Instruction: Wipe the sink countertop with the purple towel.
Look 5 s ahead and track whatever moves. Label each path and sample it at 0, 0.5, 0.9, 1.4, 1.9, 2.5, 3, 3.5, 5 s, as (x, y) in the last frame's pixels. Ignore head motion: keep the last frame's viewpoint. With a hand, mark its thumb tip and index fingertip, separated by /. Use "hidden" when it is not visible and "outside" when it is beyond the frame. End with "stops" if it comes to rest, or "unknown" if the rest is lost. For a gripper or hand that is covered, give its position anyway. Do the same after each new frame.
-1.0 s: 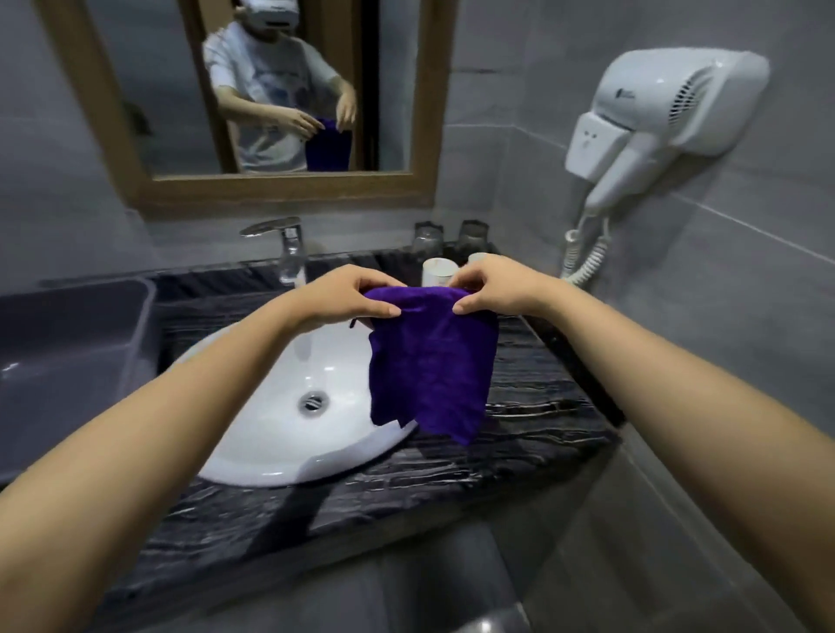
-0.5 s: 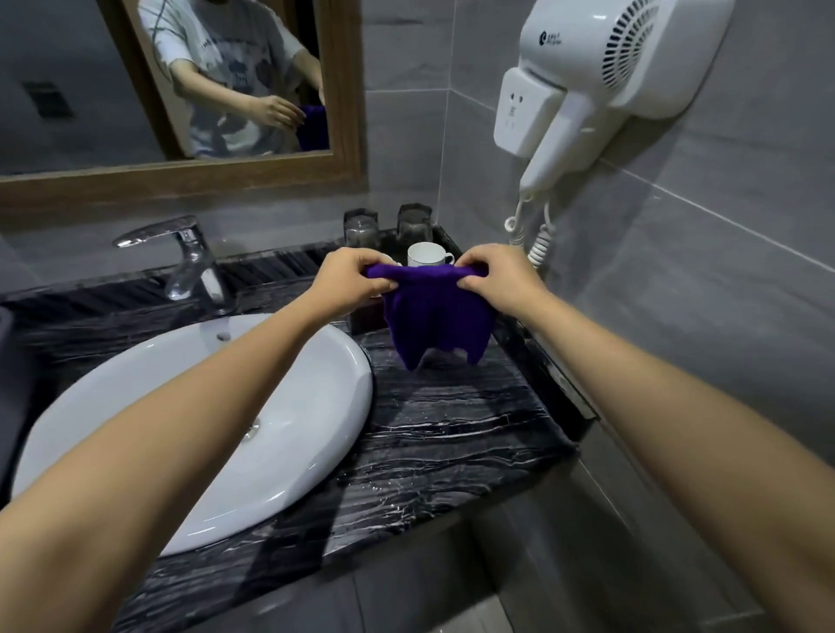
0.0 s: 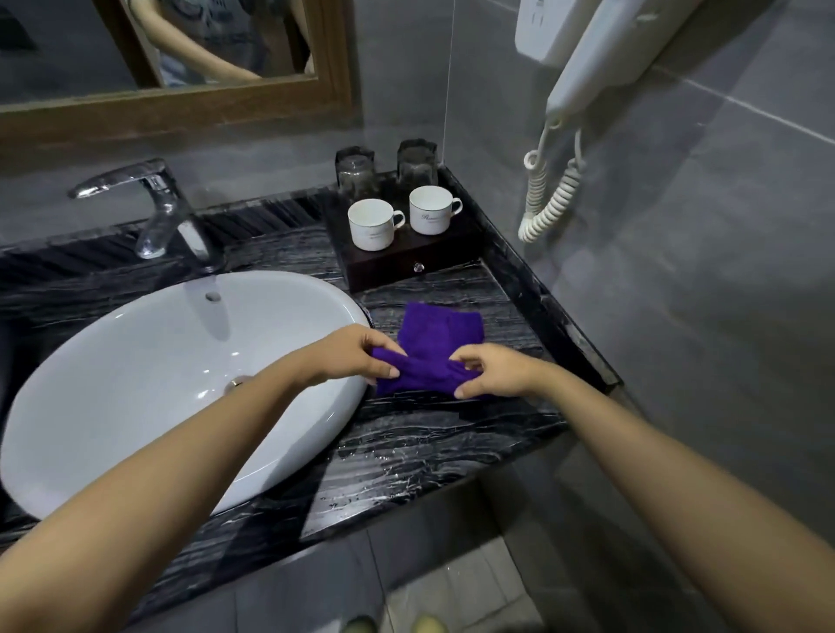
purple towel: (431, 350) (441, 356) (438, 351) (453, 318) (418, 302) (413, 311) (427, 371) (474, 335) (380, 448)
left hand: (395, 377)/(408, 365) (408, 339)/(424, 323) (365, 321)/(354, 313) (361, 319)/(346, 295) (363, 320)/(347, 295) (363, 323)/(346, 299) (372, 375)/(361, 344) (370, 396)/(361, 361) (225, 485)/(231, 444)
right hand: (453, 398)/(448, 369) (457, 355)/(455, 349) (399, 366)/(406, 320) (419, 313)/(434, 288) (391, 310)/(387, 287) (389, 327)/(373, 305) (403, 394)/(383, 365) (452, 355)/(442, 324) (347, 459)/(366, 401)

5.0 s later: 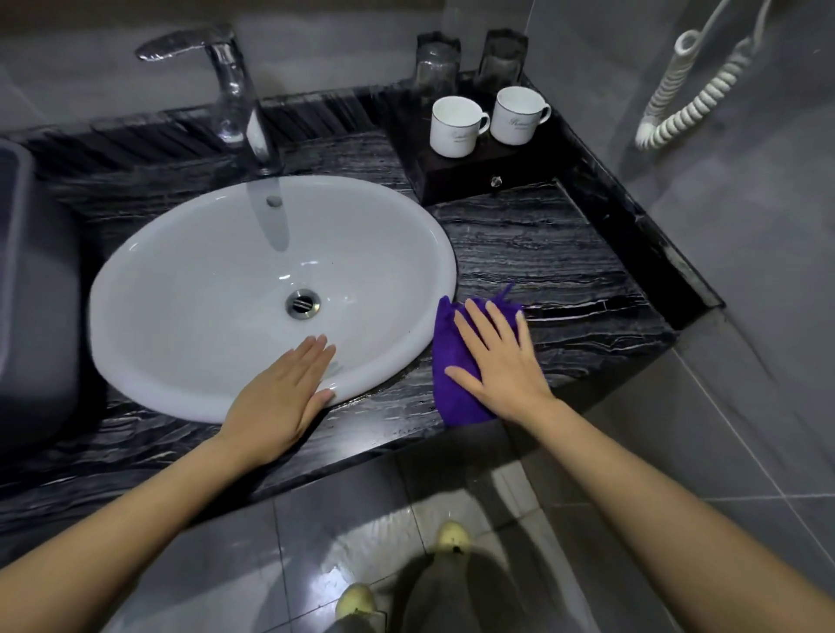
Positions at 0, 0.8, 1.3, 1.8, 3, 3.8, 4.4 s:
purple towel: (478, 358) (449, 374) (483, 326) (444, 381) (323, 448) (210, 481) (100, 501)
left hand: (331, 383)/(323, 348) (332, 382)/(323, 348) (316, 393)/(299, 358) (299, 394)/(288, 362) (211, 413)/(208, 366) (208, 543)/(181, 493) (24, 537)/(18, 523)
right hand: (447, 366)/(459, 312) (424, 363)/(454, 342) (457, 316)/(475, 281) (413, 374)/(445, 346) (306, 486)/(304, 439) (246, 490)/(202, 451) (112, 474)/(105, 442)

